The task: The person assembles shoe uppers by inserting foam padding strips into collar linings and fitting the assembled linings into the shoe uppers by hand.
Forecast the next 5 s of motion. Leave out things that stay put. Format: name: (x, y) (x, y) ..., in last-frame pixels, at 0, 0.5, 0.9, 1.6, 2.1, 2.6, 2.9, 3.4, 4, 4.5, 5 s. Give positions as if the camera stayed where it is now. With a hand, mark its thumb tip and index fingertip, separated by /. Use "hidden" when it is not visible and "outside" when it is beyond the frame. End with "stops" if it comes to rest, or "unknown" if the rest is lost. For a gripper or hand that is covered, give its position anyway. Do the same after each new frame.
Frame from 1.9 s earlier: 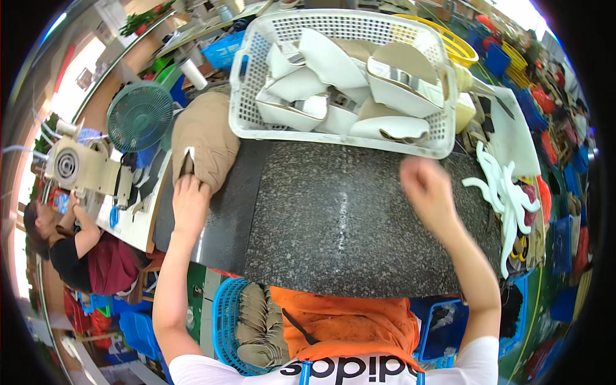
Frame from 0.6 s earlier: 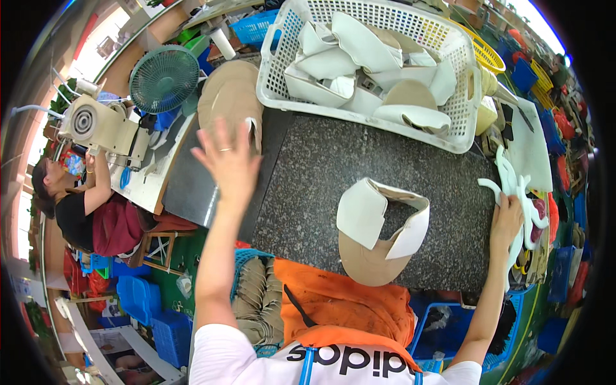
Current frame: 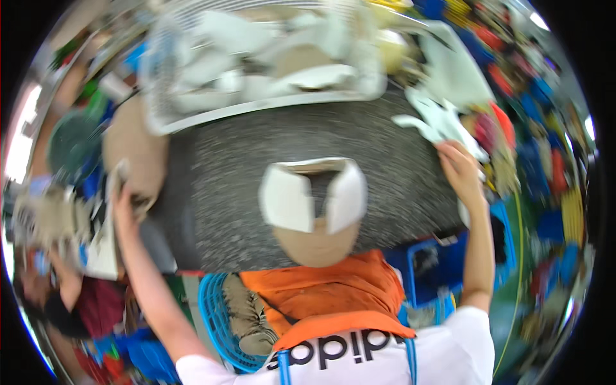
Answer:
tan shoe upper with white lining: (314, 210) (314, 210) (314, 210) (314, 210) (313, 213) (320, 223) (329, 236) (340, 236) (331, 200) (346, 216) (346, 207)
white foam padding strip: hidden (462, 129) (475, 84) (316, 179) (308, 127) (309, 184) (310, 200) (327, 191) (295, 200) (315, 223) (320, 221)
left hand: (128, 182)/(122, 174) (114, 200)/(95, 192) (398, 236)/(425, 199) (315, 202)/(315, 176) (283, 182)/(275, 167) (291, 184)/(294, 178) (304, 192)/(311, 188) (308, 200)/(310, 192) (288, 176)/(289, 160) (310, 197)/(313, 179) (314, 193)/(320, 175)
right hand: (443, 156)/(439, 147) (471, 149)/(476, 137) (471, 123)/(466, 124) (328, 175)/(324, 155) (319, 142)/(329, 126) (335, 182)/(331, 174) (323, 200)/(330, 194) (352, 192)/(361, 190) (322, 200)/(323, 185) (321, 181)/(336, 170) (340, 181)/(339, 175)

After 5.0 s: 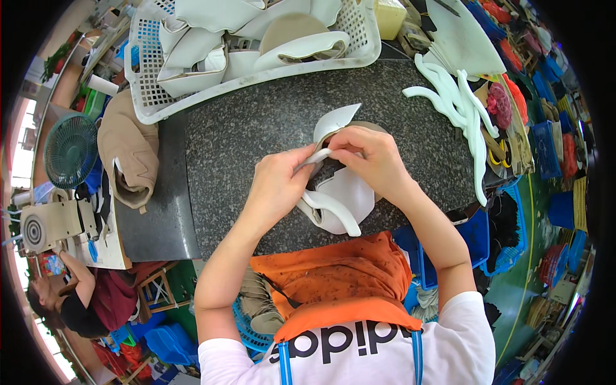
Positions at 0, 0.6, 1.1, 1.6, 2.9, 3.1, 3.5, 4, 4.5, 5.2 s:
tan shoe upper with white lining: (343, 183) (322, 215) (298, 193) (284, 194) (280, 190) (279, 190) (277, 187) (277, 186) (267, 179) (256, 161)
white foam padding strip: (316, 198) (312, 160) (317, 164) (282, 154) (270, 151) (269, 150) (263, 146) (265, 140) hidden hidden
left hand: (309, 168)/(315, 148) (291, 184)/(281, 162) (336, 184)/(329, 184) (269, 166)/(268, 153) (260, 159)/(263, 150) (261, 158)/(262, 149) (256, 155)/(242, 129) (254, 145)/(253, 137) (303, 237)/(300, 230) (235, 181)/(233, 148)
right hand: (335, 154)/(334, 147) (343, 154)/(341, 124) (320, 157)/(308, 144) (304, 155)/(303, 146) (283, 153)/(276, 141) (283, 148)/(283, 147) (277, 148)/(272, 137) (276, 148)/(284, 146) (298, 189)/(306, 166) (285, 106)/(293, 106)

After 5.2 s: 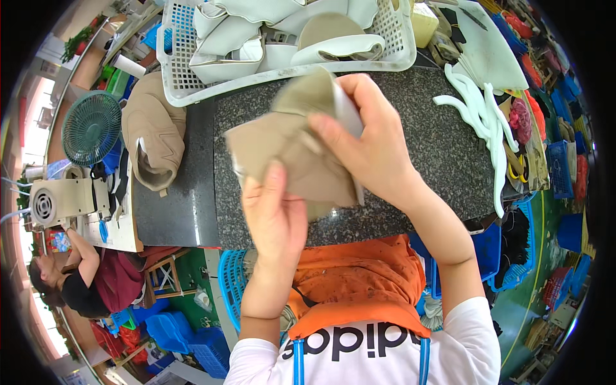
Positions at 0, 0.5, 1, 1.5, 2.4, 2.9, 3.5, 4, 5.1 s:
tan shoe upper with white lining: (296, 149) (286, 147) (258, 154) (248, 149) (244, 164) (253, 153) (241, 149) (249, 147) (262, 166)
left hand: (272, 167)/(272, 135) (297, 195)/(281, 138) (244, 194)/(240, 151) (249, 205)/(241, 152) (251, 202)/(259, 146) (231, 183)/(250, 144) (221, 177)/(231, 140) (229, 176)/(243, 138) (252, 186)/(254, 145)
right hand: (332, 98)/(338, 100) (318, 99)/(326, 98) (264, 100)/(285, 106) (250, 92)/(265, 97) (286, 193)/(280, 160) (321, 191)/(294, 140) (306, 139)/(290, 117) (317, 135)/(333, 77) (301, 181)/(332, 175)

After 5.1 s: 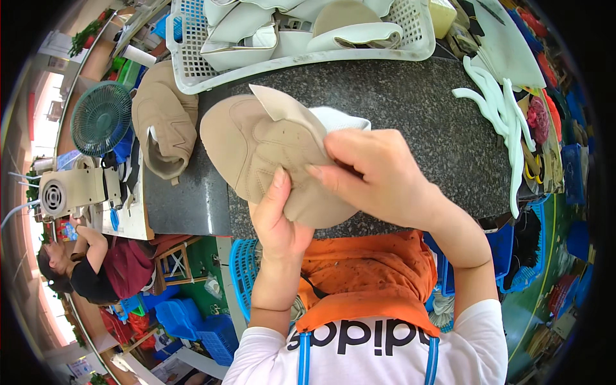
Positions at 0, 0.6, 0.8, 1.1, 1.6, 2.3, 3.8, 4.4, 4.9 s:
tan shoe upper with white lining: (279, 154) (287, 154) (294, 149) (283, 142) (315, 146) (329, 157) (370, 166) (370, 156) (384, 149)
left hand: (269, 174)/(271, 132) (315, 183)/(301, 139) (320, 185)/(310, 137) (310, 178)/(296, 131) (315, 199)/(312, 173) (254, 153)/(250, 140) (330, 173)/(337, 158) (345, 184)/(351, 164) (364, 208)/(362, 185)
right hand: (320, 170)/(352, 166) (328, 171)/(359, 171) (333, 169)/(358, 168) (334, 177)/(340, 165) (320, 203)/(296, 180) (329, 224)/(330, 216) (382, 203)/(354, 167) (385, 186)/(380, 152) (394, 184)/(393, 145)

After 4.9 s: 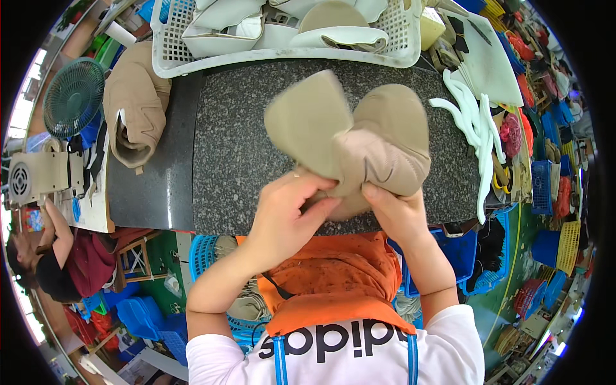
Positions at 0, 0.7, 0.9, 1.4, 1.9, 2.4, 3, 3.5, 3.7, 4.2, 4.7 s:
tan shoe upper with white lining: (356, 149) (360, 166) (356, 167) (358, 155) (350, 143) (322, 140) (316, 140) (320, 144) (334, 144) (418, 148) (404, 174)
left hand: (332, 207)/(331, 184) (346, 216)/(344, 215) (342, 212)/(330, 215) (340, 200)/(329, 212) (331, 208)/(314, 203) (317, 226)/(339, 220) (305, 186)/(321, 136) (323, 194)/(339, 164) (353, 201)/(357, 168) (403, 174)/(409, 158) (393, 180)/(405, 169)
right hand: (365, 185)/(365, 147) (367, 220)/(359, 156) (374, 190)/(363, 145) (369, 167)/(355, 143) (357, 176)/(347, 146) (355, 173)/(328, 139) (346, 178)/(327, 162) (365, 230)/(356, 219) (378, 167)/(372, 156) (421, 187)/(424, 170) (413, 191)/(408, 181)

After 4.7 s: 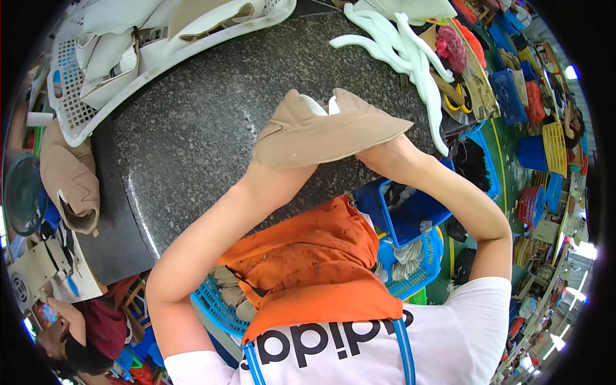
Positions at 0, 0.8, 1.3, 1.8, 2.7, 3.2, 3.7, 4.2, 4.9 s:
tan shoe upper with white lining: (327, 133) (257, 109) (233, 106) (232, 115) (225, 159) (199, 149) (214, 165) (213, 187) (65, 182)
left hand: (318, 144)/(326, 127) (289, 172)/(264, 141) (278, 190)/(273, 183) (276, 203)/(273, 193) (215, 177)/(232, 150) (213, 190)/(209, 158) (266, 222)/(241, 195) (266, 246)/(259, 234) (102, 230)/(102, 220)
right hand: (346, 147)/(336, 139) (287, 134)/(282, 112) (322, 62)/(280, 75) (298, 66)/(272, 83) (278, 210)/(279, 193) (267, 208)/(281, 197) (300, 161)/(303, 172) (253, 128)/(237, 128) (271, 146)/(271, 157)

